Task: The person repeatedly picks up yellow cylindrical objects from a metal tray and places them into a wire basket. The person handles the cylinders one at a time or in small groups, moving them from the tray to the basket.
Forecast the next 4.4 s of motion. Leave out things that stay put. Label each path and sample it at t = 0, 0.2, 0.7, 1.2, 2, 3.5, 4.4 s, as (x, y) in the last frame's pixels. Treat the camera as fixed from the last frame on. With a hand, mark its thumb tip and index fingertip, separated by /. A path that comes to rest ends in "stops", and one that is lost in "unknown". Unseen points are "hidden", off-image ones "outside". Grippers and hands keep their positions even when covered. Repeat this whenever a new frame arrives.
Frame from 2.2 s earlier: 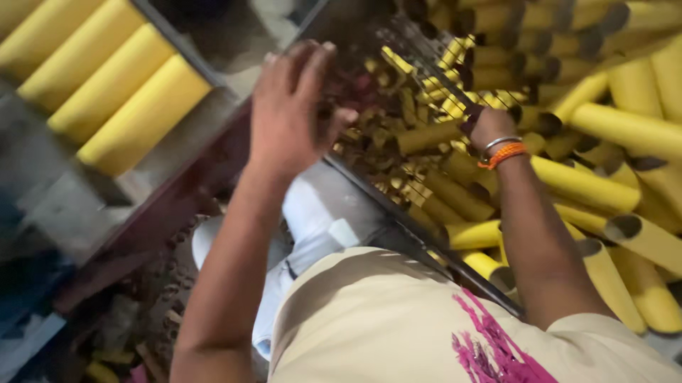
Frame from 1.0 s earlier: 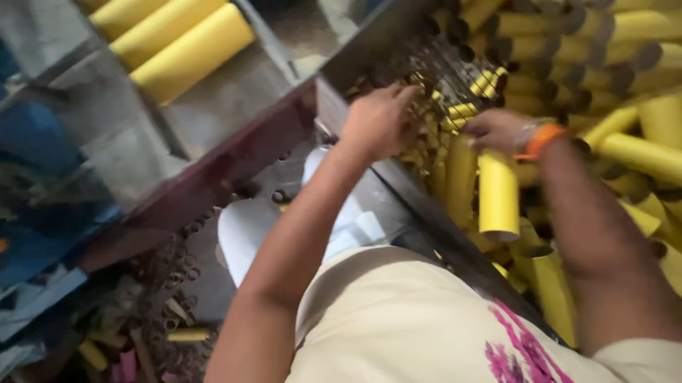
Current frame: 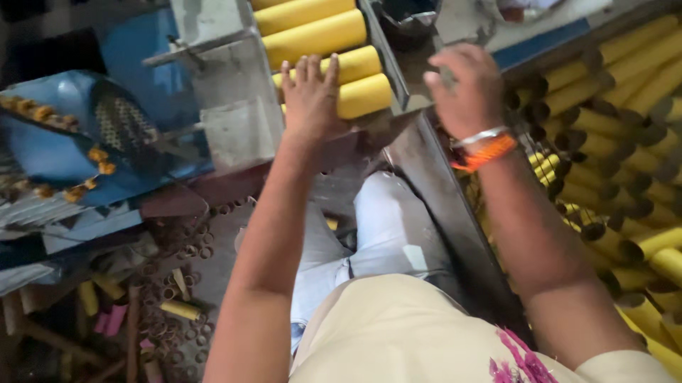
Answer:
pair of yellow cardboard tubes: (343, 85) (315, 80) outside stops
pair of yellow cardboard tubes: hidden hidden hidden hidden (561, 77) (285, 21) (285, 21)
left hand: (357, 130)/(332, 54) (382, 110)/(358, 36) (502, 186)/(513, 141) (493, 177)/(502, 149) (465, 150)/(453, 101) (475, 169)/(484, 119) (471, 163)/(468, 138)
right hand: (432, 78)/(437, 63) (512, 138)/(515, 128) (488, 201)/(498, 181) (484, 216)/(481, 208) (652, 73)/(656, 57) (498, 201)/(502, 181) (504, 220)/(502, 215)

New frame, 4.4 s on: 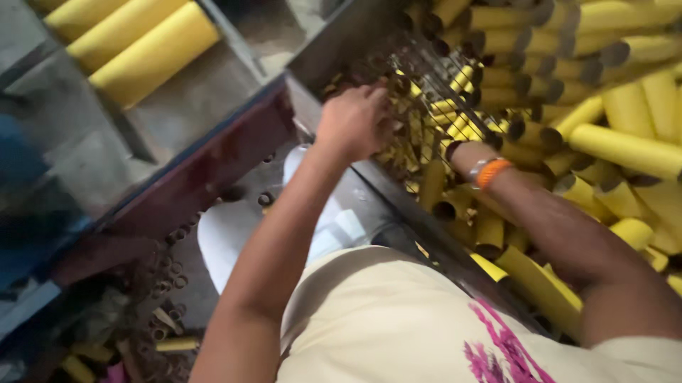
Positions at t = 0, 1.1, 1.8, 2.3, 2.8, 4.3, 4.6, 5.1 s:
pair of yellow cardboard tubes: hidden (272, 36) (96, 25) stops
pair of yellow cardboard tubes: hidden hidden hidden hidden hidden (136, 105) (171, 106) (121, 72)
left hand: (392, 125)/(382, 99) (268, 112)/(169, 64) (277, 105)/(215, 27) (388, 138)/(370, 113) (392, 137)/(376, 115) (217, 134)/(127, 43) (221, 139)/(169, 72) (398, 183)/(396, 123)
right hand: (458, 164)/(456, 159) (309, 3)/outside (394, 109)/(391, 97) (427, 99)/(445, 69) (441, 58)/(449, 56) (205, 97)/(163, 46) (297, 89)/(268, 55) (409, 177)/(413, 152)

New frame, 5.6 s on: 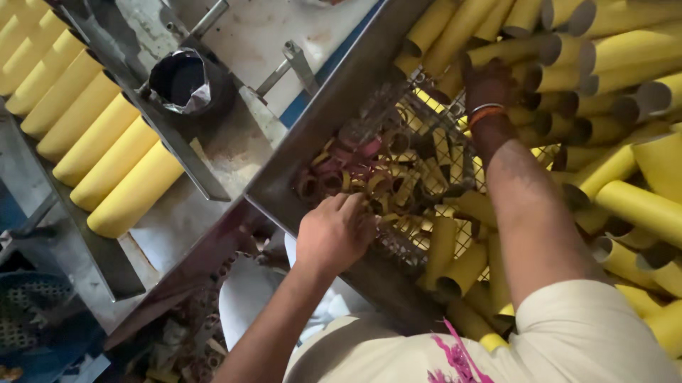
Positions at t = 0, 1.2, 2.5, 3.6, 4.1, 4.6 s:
pair of yellow cardboard tubes: hidden (199, 172) (103, 201) stops
pair of yellow cardboard tubes: hidden hidden hidden (317, 229) (139, 252) (149, 228)
left hand: (374, 222)/(361, 198) (233, 267)/(103, 250) (367, 233)/(354, 197) (297, 251)/(246, 199) (226, 269)/(111, 231) (209, 232)/(134, 192)
right hand: (476, 76)/(467, 57) (261, 120)/(260, 111) (504, 97)/(505, 72) (409, 171)/(400, 159) (200, 183)/(179, 173) (203, 166)/(182, 163)

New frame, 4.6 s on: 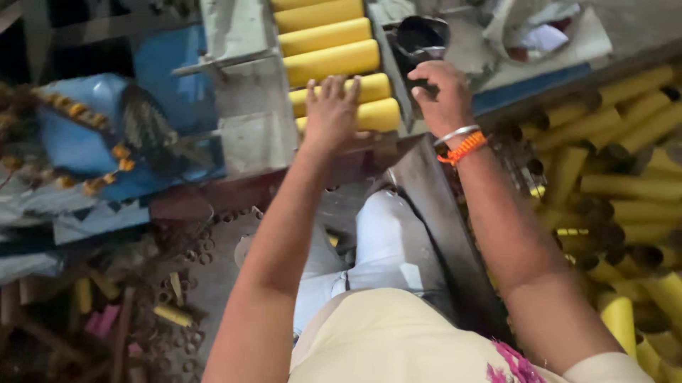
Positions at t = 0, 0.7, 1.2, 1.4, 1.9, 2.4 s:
pair of yellow cardboard tubes: (346, 106) (322, 73) stops
pair of yellow cardboard tubes: hidden (497, 227) (491, 232) (509, 228) (500, 113) (397, 105)
left hand: (376, 140)/(354, 75) (485, 206)/(491, 175) (485, 199)/(488, 173) (489, 191)/(498, 162) (399, 139)/(401, 141) (344, 114)/(304, 67)
right hand: (420, 90)/(417, 77) (516, 218)/(528, 203) (502, 215)/(508, 202) (537, 217)/(531, 208) (574, 105)/(592, 87) (454, 82)/(461, 63)

